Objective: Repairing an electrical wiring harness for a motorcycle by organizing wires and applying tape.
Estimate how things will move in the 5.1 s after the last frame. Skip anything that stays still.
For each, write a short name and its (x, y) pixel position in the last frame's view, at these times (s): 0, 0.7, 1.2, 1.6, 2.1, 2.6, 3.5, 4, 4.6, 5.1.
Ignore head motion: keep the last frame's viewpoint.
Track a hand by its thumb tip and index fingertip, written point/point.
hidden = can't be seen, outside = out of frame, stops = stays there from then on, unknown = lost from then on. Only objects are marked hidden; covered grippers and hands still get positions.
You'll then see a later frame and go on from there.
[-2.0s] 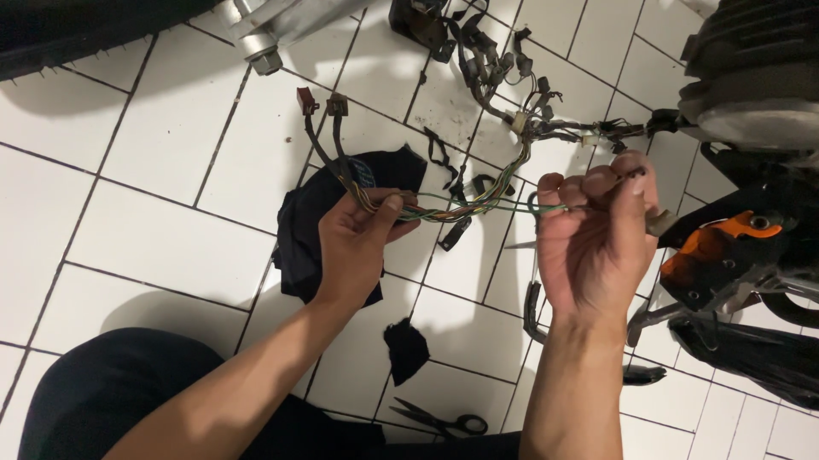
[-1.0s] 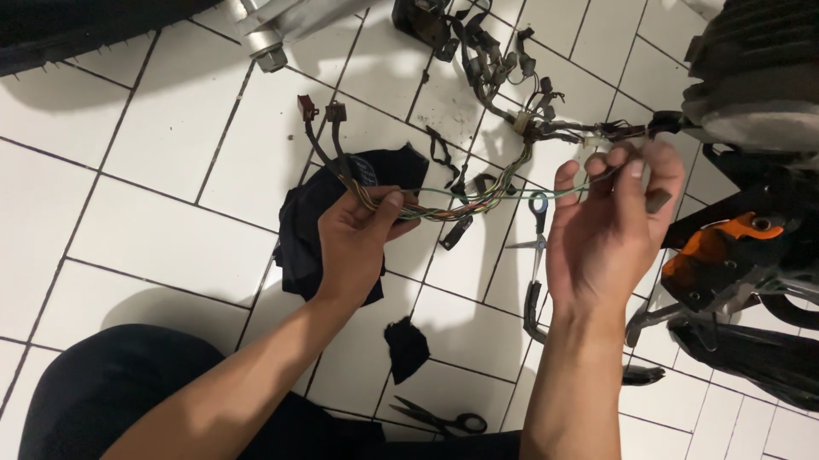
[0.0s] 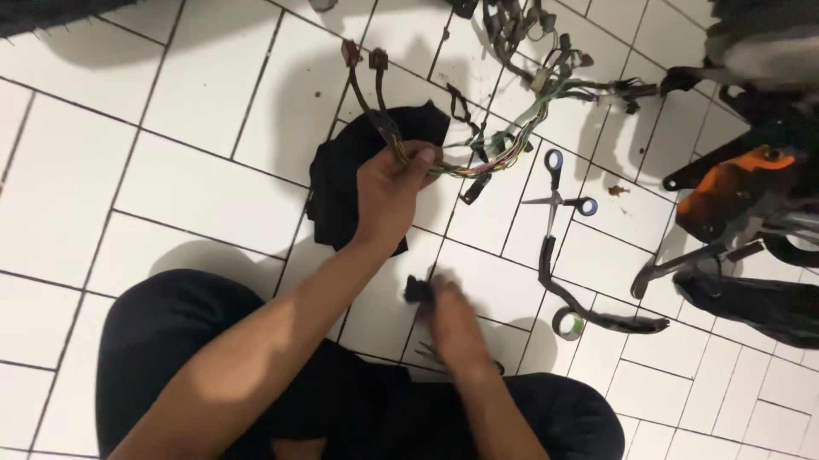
motorcycle wiring harness: (525, 132) (508, 169) (512, 164) (516, 160) (514, 163) (513, 160) (511, 156) (510, 158) stops
small black cloth scrap: (417, 290) (463, 249) (475, 240) (485, 234) (496, 237) (507, 240) (458, 223) (472, 223) (520, 228) (483, 224)
left hand: (428, 160)/(434, 157) (432, 232)/(426, 227) (425, 234)/(429, 223) (426, 237)/(430, 224) (426, 238)/(431, 222) (424, 237)/(430, 222) (424, 235)/(429, 220) (423, 235)/(429, 216) (424, 230)/(425, 218) (421, 235)/(422, 219)
right hand: (424, 309)/(437, 287) (468, 237)/(468, 234) (450, 224)/(448, 218) (482, 229)/(481, 221) (460, 238)/(461, 227) (496, 234)/(495, 231) (466, 238)/(465, 221) (477, 232)/(479, 220) (515, 226)/(514, 223) (492, 225)/(494, 215)

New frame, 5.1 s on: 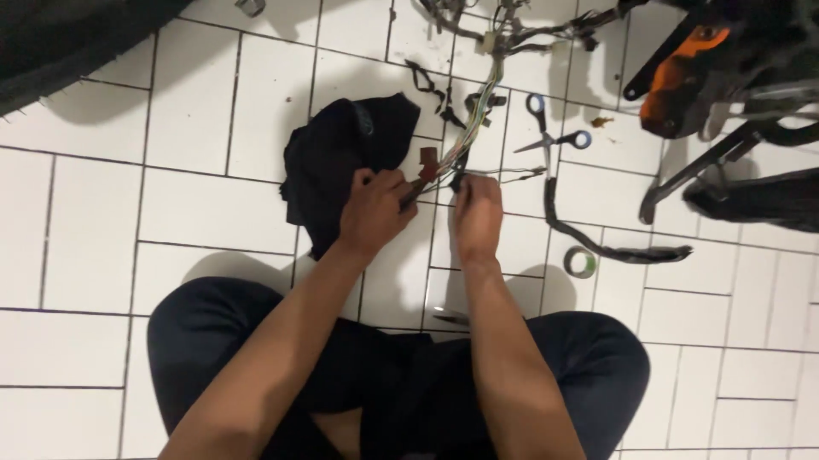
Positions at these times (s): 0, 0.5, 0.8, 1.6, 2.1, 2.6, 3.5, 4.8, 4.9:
small black cloth scrap: (459, 183) (433, 193) (483, 184) (438, 196) (437, 194) (501, 189) hidden (430, 206) (460, 159)
left hand: (409, 209)/(406, 194) (408, 208)/(405, 196) (408, 209)/(404, 197) (409, 211)/(405, 200) (409, 209)/(405, 199) (411, 208)/(409, 197) (412, 205)/(409, 193) (406, 143)/(405, 143) (408, 147)/(406, 146)
right hand: (479, 185)/(478, 175) (454, 197)/(453, 191) (491, 186)/(490, 180) (435, 199)/(437, 189) (436, 198)/(439, 188) (518, 188)/(508, 187) (444, 183)/(442, 177) (452, 208)/(444, 202) (468, 168)/(459, 163)

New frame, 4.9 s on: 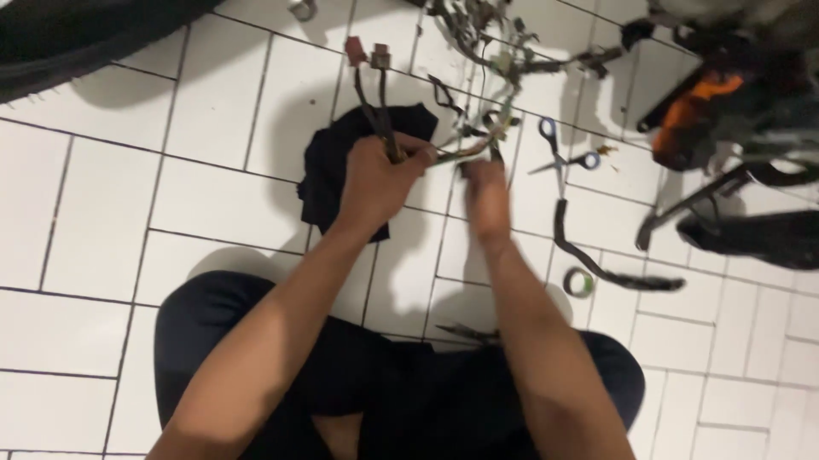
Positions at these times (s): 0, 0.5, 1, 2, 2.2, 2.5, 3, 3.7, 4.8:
motorcycle wiring harness: (503, 121) (497, 110) (486, 105) (487, 110) (486, 110) (481, 111) (452, 105) (449, 107) (444, 109)
small black cloth scrap: (468, 170) (462, 145) (480, 163) stops
left hand: (429, 153)/(426, 153) (424, 144)/(424, 143) (422, 146)/(420, 144) (421, 166)/(424, 164) (421, 164)/(418, 162) (414, 182)/(373, 213) (452, 143)/(453, 130) (456, 150)/(448, 133) (454, 155)/(455, 137)
right hand: (475, 179)/(467, 174) (463, 150)/(458, 153) (509, 166)/(506, 163) (562, 108)/(555, 99) (571, 103)/(563, 94) (516, 122)/(508, 119) (463, 158)/(451, 160) (491, 155)/(496, 149) (514, 144)/(510, 138)

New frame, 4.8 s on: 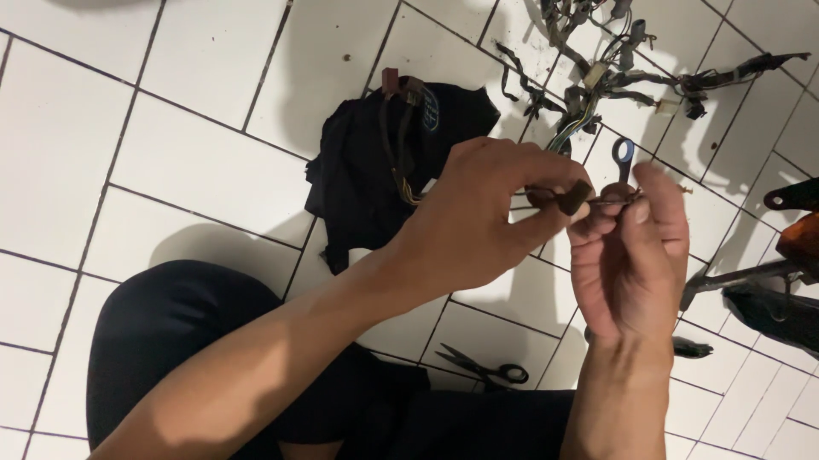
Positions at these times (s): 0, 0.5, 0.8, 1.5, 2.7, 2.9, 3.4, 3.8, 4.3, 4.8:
motorcycle wiring harness: (567, 132) (568, 133) (571, 131) (578, 129) (567, 132) (564, 131) (565, 132) (563, 132) (564, 133) (559, 148)
left hand: (571, 213)/(580, 187) (569, 205)/(564, 192) (569, 209)/(563, 195) (557, 190)/(563, 146) (564, 203)/(565, 186) (571, 202)/(568, 190) (562, 210)/(553, 189) (569, 211)/(566, 190) (565, 210)/(564, 189) (506, 246)/(492, 201)
right hand: (643, 207)/(635, 191) (611, 200)/(626, 208) (606, 197)/(618, 200) (643, 194)/(657, 176) (594, 206)/(613, 181) (588, 207)/(612, 195) (576, 218)/(608, 208) (594, 217)/(610, 210) (591, 216)/(609, 205) (634, 186)/(654, 165)

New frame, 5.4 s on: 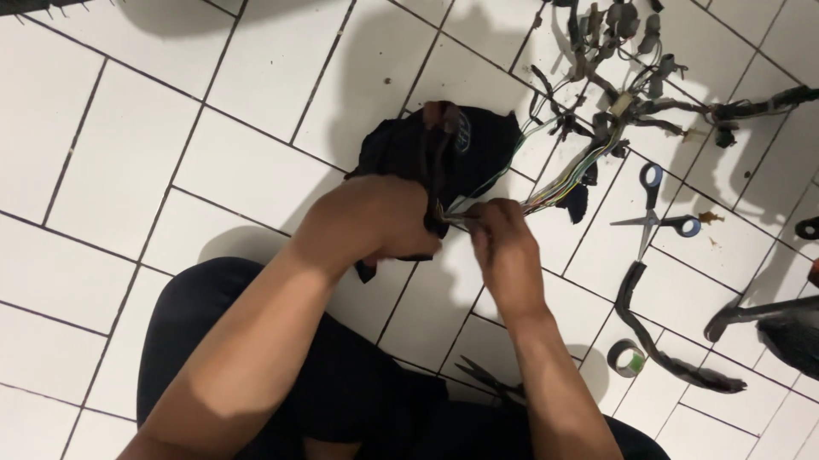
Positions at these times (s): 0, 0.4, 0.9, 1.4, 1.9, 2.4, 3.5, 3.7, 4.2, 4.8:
motorcycle wiring harness: (586, 164) (605, 149) (613, 147) (617, 139) (607, 146) (615, 139) (603, 145) stops
left hand: (430, 236)/(404, 240) (530, 210)/(513, 177) (535, 173)/(535, 159) (531, 190)/(542, 154) (530, 199)/(524, 173) (559, 174)/(556, 163) (545, 156)/(554, 165) (537, 145)/(548, 152) (529, 131)/(537, 149) (529, 124)/(545, 147)
right hand: (475, 228)/(472, 207) (531, 213)/(534, 190) (525, 212)/(532, 191) (557, 188)/(555, 163) (688, 179)/(669, 174) (634, 176)/(654, 152) (630, 183)/(607, 186) (634, 187)/(617, 186) (638, 188)/(628, 188) (645, 183)/(631, 179)

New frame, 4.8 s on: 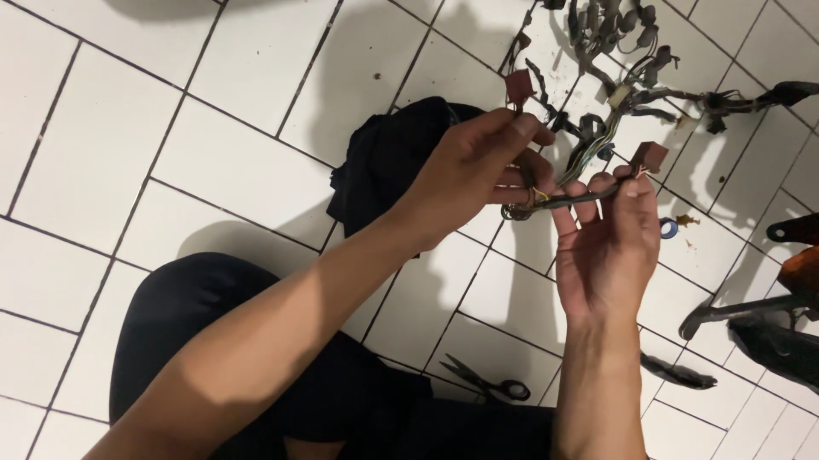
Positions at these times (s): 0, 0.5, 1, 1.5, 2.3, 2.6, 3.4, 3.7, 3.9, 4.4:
left hand: (526, 124)/(541, 146) (536, 136)/(538, 171) (545, 192)/(543, 171) (542, 177)/(551, 165) (542, 168)/(556, 155) (541, 210)/(552, 163) (541, 199)/(531, 153) (544, 188)/(531, 160) (536, 201)/(522, 170) (536, 186)/(538, 165)
right hand: (636, 182)/(622, 178) (627, 181)/(620, 170) (635, 183)/(622, 176) (632, 181)/(624, 169) (573, 189)/(582, 163) (570, 199)/(592, 183) (559, 199)/(554, 174) (568, 206)/(562, 165) (548, 218)/(542, 190) (566, 187)/(559, 188)

